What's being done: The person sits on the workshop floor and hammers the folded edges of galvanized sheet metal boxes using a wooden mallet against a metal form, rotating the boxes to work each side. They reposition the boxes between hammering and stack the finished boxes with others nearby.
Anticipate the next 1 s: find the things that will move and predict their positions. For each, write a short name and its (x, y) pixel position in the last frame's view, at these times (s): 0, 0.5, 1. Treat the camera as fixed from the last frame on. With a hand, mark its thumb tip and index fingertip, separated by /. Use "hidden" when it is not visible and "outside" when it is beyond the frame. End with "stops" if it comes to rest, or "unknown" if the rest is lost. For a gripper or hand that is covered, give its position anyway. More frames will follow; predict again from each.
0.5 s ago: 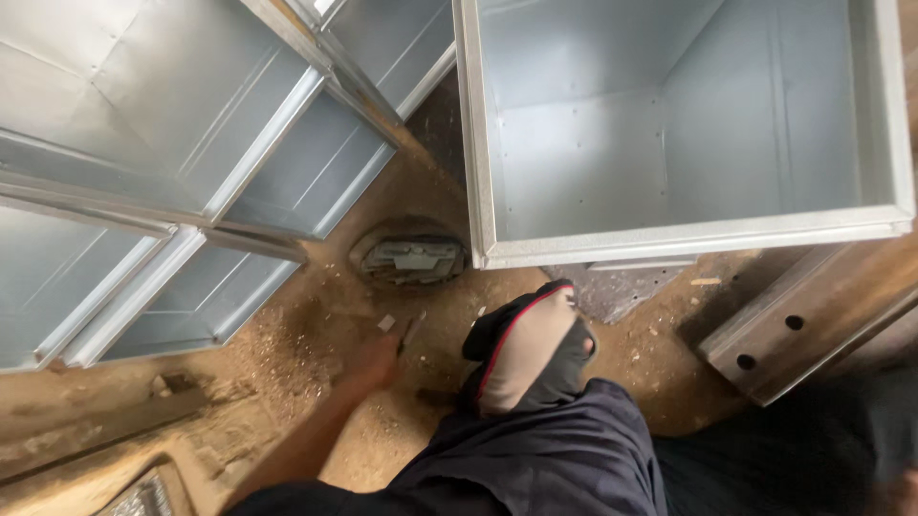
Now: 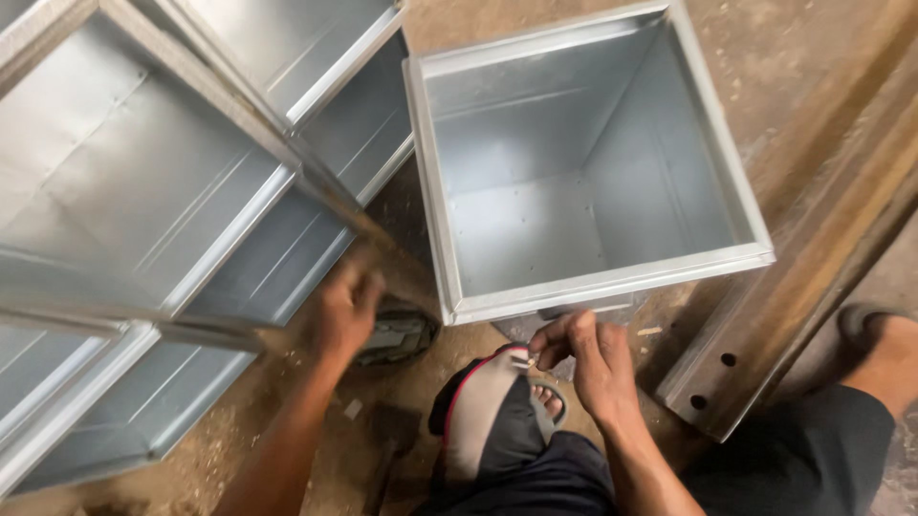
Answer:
open galvanized sheet metal box: (574, 172) (616, 113) (641, 111)
left hand: (387, 286)/(383, 264) (590, 154)/(583, 145) (644, 214)/(624, 177)
right hand: (586, 313)/(546, 345) (751, 148)/(724, 179) (682, 240)/(769, 193)

